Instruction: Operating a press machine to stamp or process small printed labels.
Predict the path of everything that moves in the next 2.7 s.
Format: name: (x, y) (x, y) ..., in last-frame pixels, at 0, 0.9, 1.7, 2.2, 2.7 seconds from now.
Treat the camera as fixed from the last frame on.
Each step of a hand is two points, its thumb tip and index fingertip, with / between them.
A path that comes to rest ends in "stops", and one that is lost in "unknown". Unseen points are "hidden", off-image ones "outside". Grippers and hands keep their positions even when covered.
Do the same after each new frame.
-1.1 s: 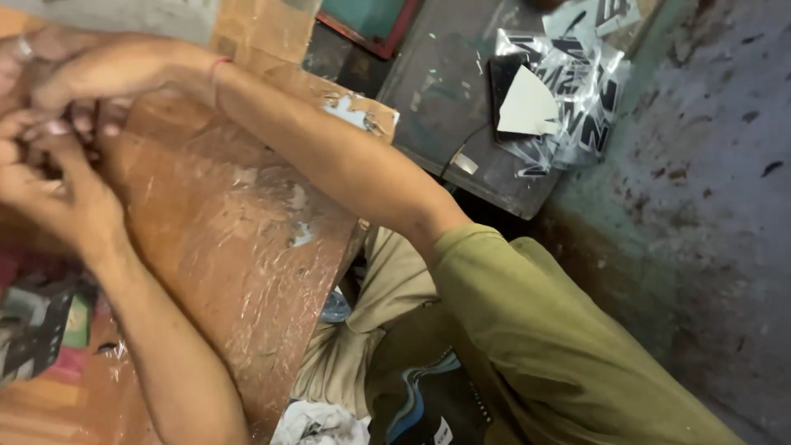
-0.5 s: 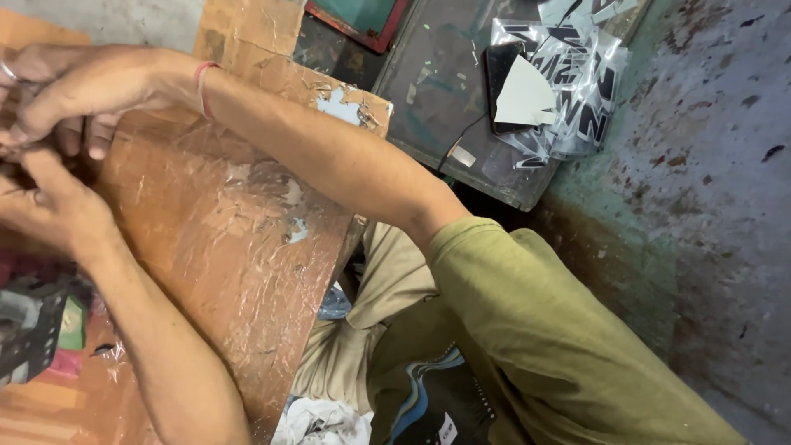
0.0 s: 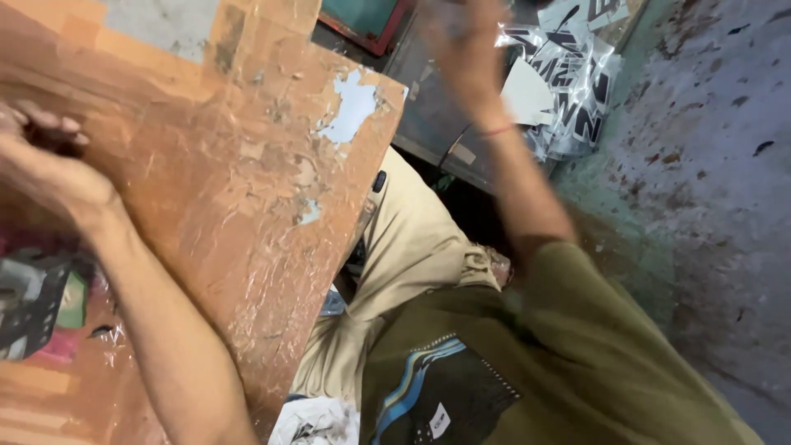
white fan-shaped label piece: (528, 95) (496, 39) outside outside outside
left hand: (1, 134)/(42, 135) (38, 98)/(65, 110) (78, 431)/(20, 427) outside outside
right hand: (422, 14)/outside (526, 50)/(537, 49) (174, 298)/(160, 313) (119, 291)/(109, 284) (120, 274)/(112, 265)

